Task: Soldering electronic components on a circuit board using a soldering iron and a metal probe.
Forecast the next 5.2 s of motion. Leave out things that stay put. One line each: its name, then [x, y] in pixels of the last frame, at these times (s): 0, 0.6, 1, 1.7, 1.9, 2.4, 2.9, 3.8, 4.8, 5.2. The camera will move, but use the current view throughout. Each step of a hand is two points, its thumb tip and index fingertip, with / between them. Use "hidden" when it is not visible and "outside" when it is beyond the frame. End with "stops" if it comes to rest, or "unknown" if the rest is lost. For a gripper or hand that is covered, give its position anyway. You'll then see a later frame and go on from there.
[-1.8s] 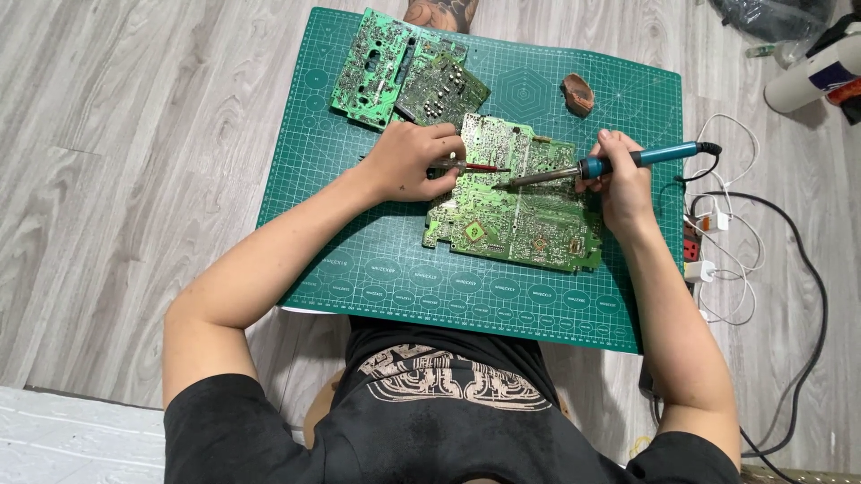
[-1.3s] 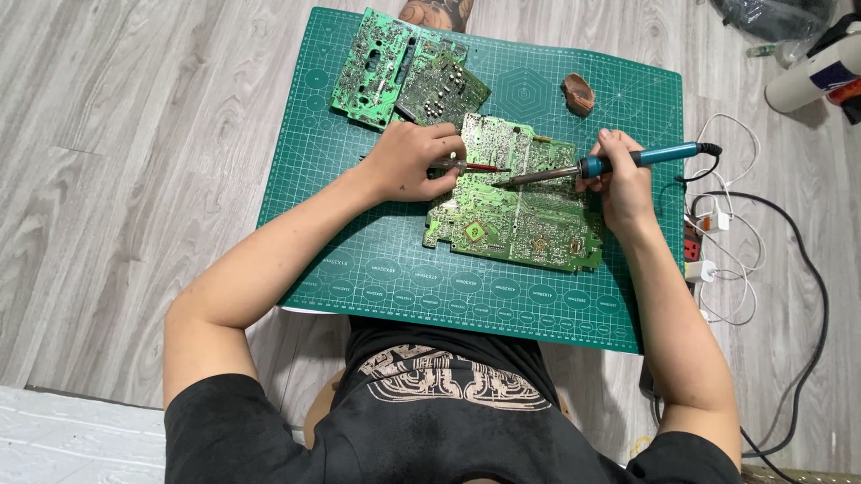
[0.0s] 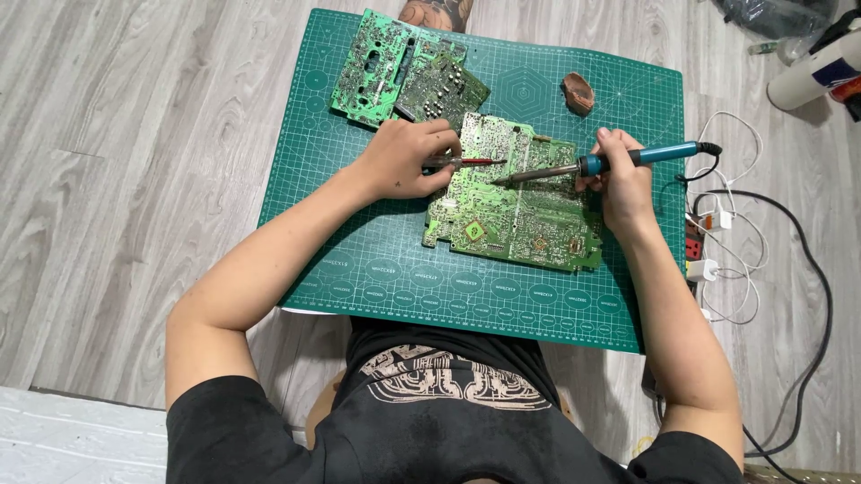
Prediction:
teal soldering iron: [595, 164] [595, 163] [595, 161] [604, 161] [602, 163] [626, 158] [581, 179] [558, 185] stops
red probe screwdriver with clear handle: [456, 161] [456, 161] [456, 160] [460, 159] [460, 159] [465, 147] [439, 156] [408, 151] stops
left hand: [450, 169]/[449, 157] [450, 170]/[450, 157] [451, 169]/[451, 156] [455, 167]/[453, 156] [457, 166]/[453, 154] [454, 146]/[454, 146] [433, 155]/[428, 156] [398, 151]/[397, 142] [418, 154]/[399, 147] [416, 149]/[401, 147]
right hand: [603, 131]/[598, 159] [603, 129]/[596, 158] [603, 128]/[598, 159] [609, 127]/[603, 155] [609, 128]/[607, 155] [652, 128]/[632, 153] [578, 155]/[580, 171] [555, 179]/[566, 178] stops

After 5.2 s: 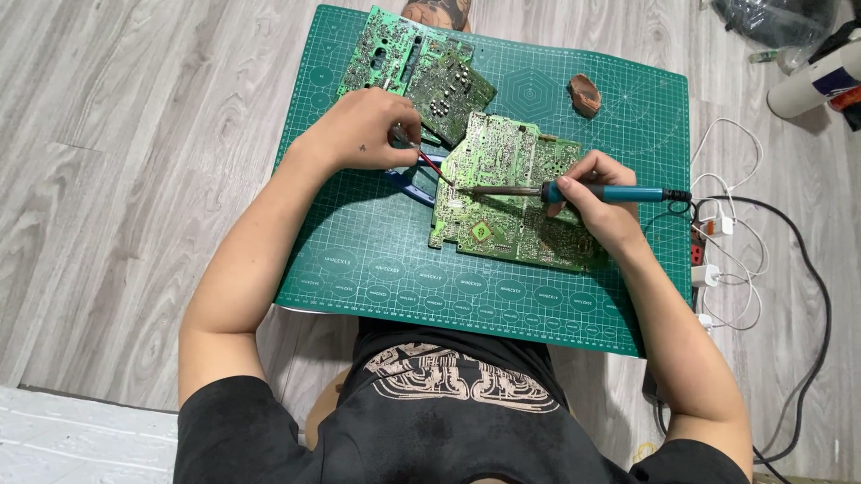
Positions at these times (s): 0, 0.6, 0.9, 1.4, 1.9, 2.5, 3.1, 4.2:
teal soldering iron: [564, 192] [563, 189] [607, 177] [654, 154] [652, 151] [683, 129] [670, 130] [666, 143]
red probe screwdriver with clear handle: [417, 152] [417, 151] [425, 142] [462, 159] [459, 161] [453, 164] stops
left hand: [419, 150]/[403, 148] [419, 149]/[407, 146] [420, 143]/[416, 139] [465, 160]/[454, 154] [460, 162]/[455, 152] [548, 287]/[566, 312] outside [492, 448]/outside
right hand: [561, 178]/[564, 183] [563, 177]/[567, 183] [603, 161]/[612, 169] [677, 139]/[674, 151] [670, 136]/[665, 144] [738, 112]/[694, 129] [710, 118]/[670, 129] [709, 136]/[670, 145]

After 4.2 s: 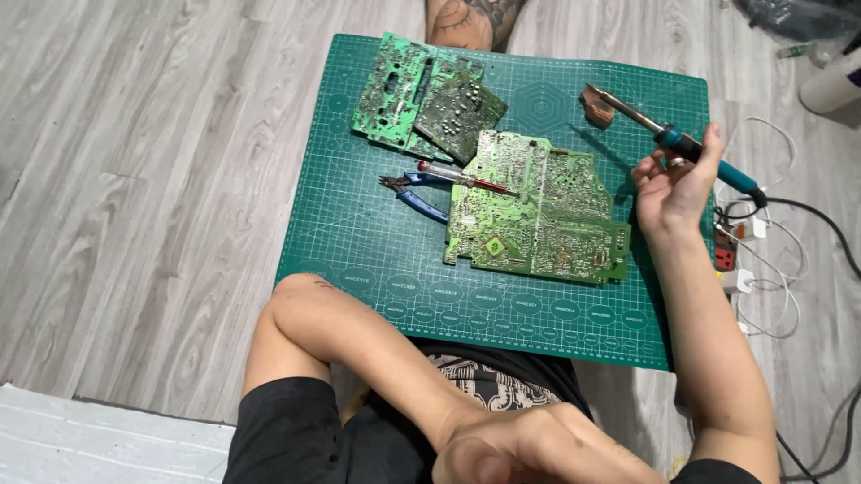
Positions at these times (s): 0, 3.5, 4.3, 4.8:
teal soldering iron: [677, 140] [636, 144] [600, 142] [587, 144]
red probe screwdriver with clear handle: [468, 180] [468, 180] [439, 196] [430, 200]
left hand: [493, 451]/outside [610, 469]/[621, 449] [409, 198]/[409, 196] [416, 210]/[413, 205]
right hand: [721, 130]/[681, 142] [651, 140]/[636, 144] [622, 137]/[610, 148] [610, 149]/[592, 155]

